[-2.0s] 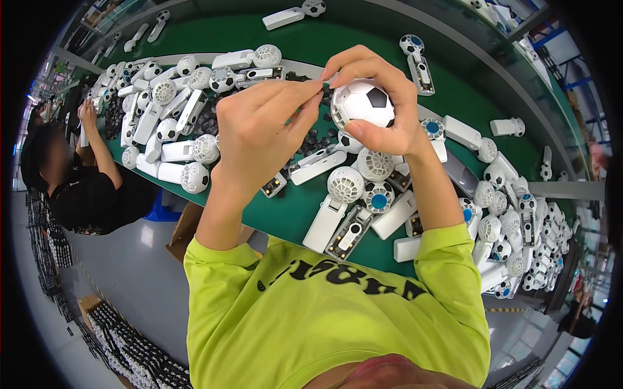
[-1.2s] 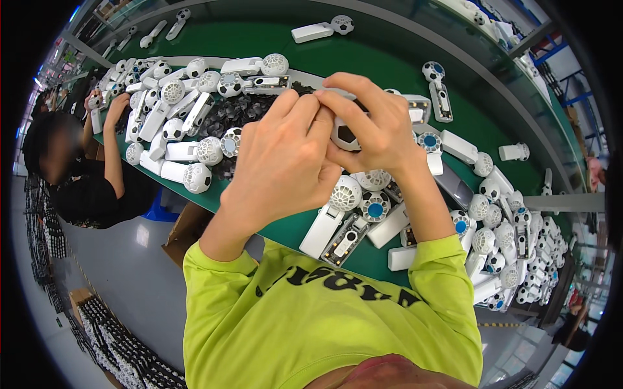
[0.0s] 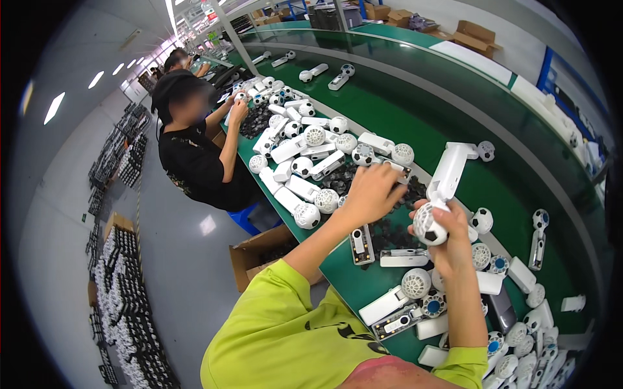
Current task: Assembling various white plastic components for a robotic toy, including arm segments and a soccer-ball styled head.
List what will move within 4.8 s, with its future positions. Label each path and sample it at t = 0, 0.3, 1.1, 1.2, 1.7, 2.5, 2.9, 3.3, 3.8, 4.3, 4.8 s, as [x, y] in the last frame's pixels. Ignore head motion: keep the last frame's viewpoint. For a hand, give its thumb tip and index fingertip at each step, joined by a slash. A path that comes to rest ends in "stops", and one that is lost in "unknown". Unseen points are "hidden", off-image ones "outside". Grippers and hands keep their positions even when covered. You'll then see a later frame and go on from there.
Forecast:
white soccer-ball handheld fan: [441, 193] [490, 171] [517, 189] [519, 189] [509, 187] [500, 193] [504, 207] [497, 208] [511, 202] [571, 249] [558, 272]
small black pentagon patch: hidden hidden hidden hidden [418, 207] [435, 217] [447, 224] [446, 226] hidden hidden hidden
left hand: [402, 196]/[401, 179] [392, 226]/[394, 213] [392, 236]/[387, 229] [393, 240]/[388, 235] [408, 218]/[415, 212] [424, 232]/[421, 225] [444, 221]/[440, 218] [443, 229]/[433, 222] [442, 209]/[444, 205] [418, 217]/[419, 208] [417, 221]/[415, 213]
right hand: [432, 210]/[429, 191] [454, 200]/[456, 181] [460, 202]/[462, 177] [461, 201]/[462, 176] [465, 192]/[460, 177] [474, 191]/[463, 176] [476, 206]/[470, 186] [463, 208]/[470, 190] [445, 206]/[478, 180] [564, 242]/[569, 254] [487, 233]/[494, 212]

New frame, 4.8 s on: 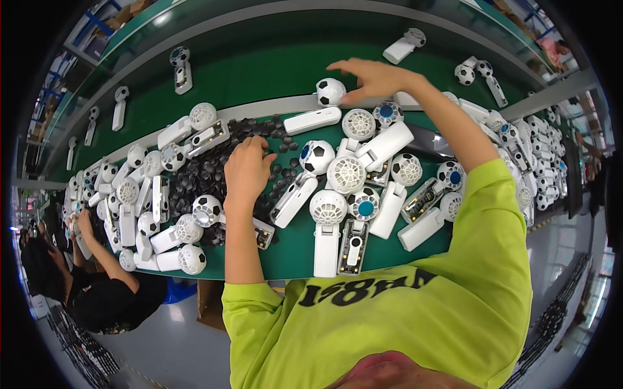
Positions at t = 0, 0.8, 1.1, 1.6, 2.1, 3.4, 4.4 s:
white soccer-ball handheld fan: [318, 111] [322, 79] [309, 109] [308, 62] [309, 90] [353, 75] [338, 99]
small black pentagon patch: hidden hidden hidden [298, 131] [324, 141] hidden hidden
left hand: [271, 154]/[263, 149] [326, 151]/[312, 146] [292, 124]/[280, 128] [304, 141]/[291, 141] [333, 151]/[313, 135] [247, 139]/[248, 133] [349, 154]/[321, 134]
right hand: [346, 96]/[335, 74] [330, 52]/[342, 22] [336, 132]/[325, 108] [310, 102]/[302, 93] [319, 126]/[311, 116] [362, 72]/[337, 80] [354, 94]/[318, 103]

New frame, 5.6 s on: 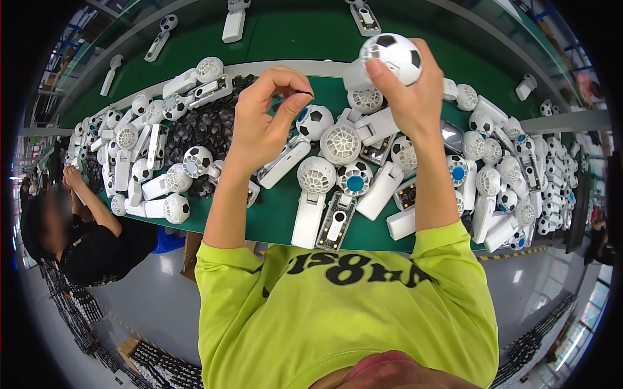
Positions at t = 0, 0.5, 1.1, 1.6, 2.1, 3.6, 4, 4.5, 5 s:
white soccer-ball handheld fan: [384, 64] [398, 90] [384, 101] [375, 84] [372, 124] [344, 116] [357, 116] [368, 119] [373, 130]
small black pentagon patch: [306, 93] [387, 102] [376, 107] hidden hidden hidden hidden hidden hidden
small black pentagon patch: hidden hidden hidden hidden hidden [341, 119] [349, 136] [359, 150] [353, 157]
left hand: [311, 97]/[310, 87] [385, 114]/[385, 94] [367, 100]/[350, 93] [267, 99]/[260, 96] [356, 88]/[363, 76] [338, 128]/[331, 113] [350, 139]/[335, 134] [369, 150]/[338, 98] [371, 165]/[352, 93]
right hand: [360, 73]/[385, 43] [402, 80]/[393, 49] [378, 108]/[374, 72] [387, 49]/[386, 43] [391, 34]/[346, 57] [372, 57]/[353, 56] [390, 87]/[374, 64] [410, 112]/[379, 76] [417, 130]/[384, 89]

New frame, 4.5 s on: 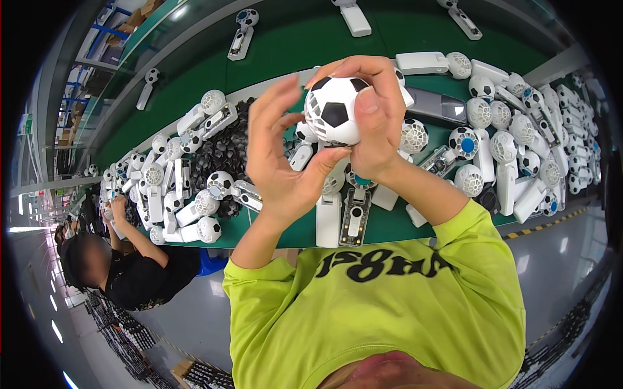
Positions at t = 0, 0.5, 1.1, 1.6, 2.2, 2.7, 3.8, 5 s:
white soccer-ball handheld fan: [337, 115] [343, 123] [347, 113] [326, 118] [317, 137] [453, 1] [527, 41] [527, 41]
white soccer-ball handheld fan: [352, 15] [352, 15] [352, 15] [352, 15] [352, 15] [352, 15] [352, 15] [516, 37]
white soccer-ball handheld fan: [460, 18] [460, 18] [460, 18] [460, 18] [460, 18] [460, 18] [502, 47] [388, 11]
left hand: [347, 143]/[305, 104] [355, 156]/[316, 95] [333, 154]/[327, 154] [328, 152]/[321, 149] [329, 155]/[297, 109] [280, 97]/[273, 83] [267, 144]/[260, 146] [265, 135]/[260, 129]
right hand: [365, 97]/[338, 72] [376, 112]/[345, 83] [382, 81]/[349, 60] [317, 99]/[315, 85] [304, 122]/[302, 105] [443, 6]/outside [517, 57]/[516, 49] [497, 55]/[490, 47]

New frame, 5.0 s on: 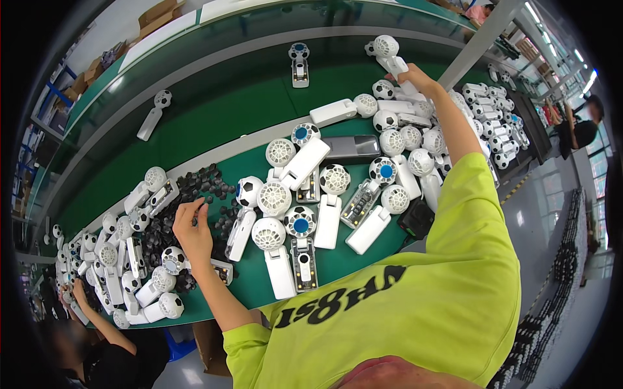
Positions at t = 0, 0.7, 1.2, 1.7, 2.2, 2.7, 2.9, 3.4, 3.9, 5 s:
white soccer-ball handheld fan: [397, 64] [390, 61] [406, 70] [382, 87] [322, 50] [327, 66] [270, 88] [245, 144] [316, 133] [263, 215]
small black pentagon patch: [207, 199] [208, 201] [209, 203] hidden hidden hidden hidden hidden [290, 171] hidden
right hand: [398, 83]/[392, 78] [396, 71]/[391, 76] [416, 86]/[402, 90] [397, 94]/[391, 93] [326, 58]/[328, 58] [323, 38]/outside [272, 48]/[299, 25] [258, 199]/[249, 179] [292, 145]/[281, 129] [243, 232]/[281, 202]

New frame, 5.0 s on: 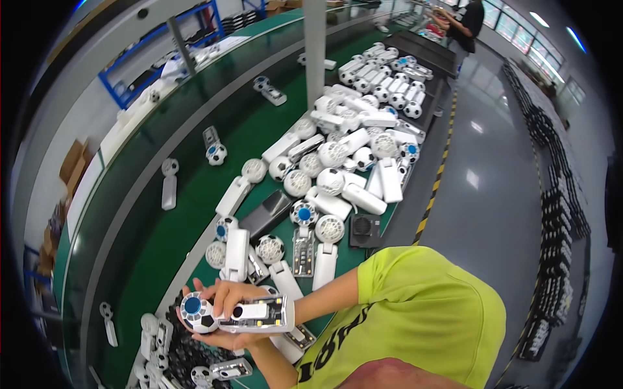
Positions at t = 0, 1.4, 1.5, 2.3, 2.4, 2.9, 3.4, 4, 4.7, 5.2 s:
white soccer-ball handheld fan: [237, 313] [203, 277] [216, 265] [225, 299] [227, 313] [236, 286] [233, 315] [230, 319] [212, 293] [185, 282]
left hand: [195, 333]/[195, 295] [211, 296]/[211, 300] [216, 283]/[215, 288] [216, 299]/[199, 298] [203, 305]/[187, 300] [202, 317]/[195, 313] [202, 318]/[196, 312] [224, 329]/[212, 321] [183, 319]/[171, 310] [196, 307]/[190, 309]
right hand: [217, 344]/[223, 313] [208, 299]/[191, 254] [213, 279]/[206, 228] [217, 312]/[195, 273] [225, 310]/[199, 292] [200, 261]/[192, 249] [235, 332]/[203, 301] [241, 350]/[205, 311] [188, 265]/[179, 269] [165, 262]/[156, 257]

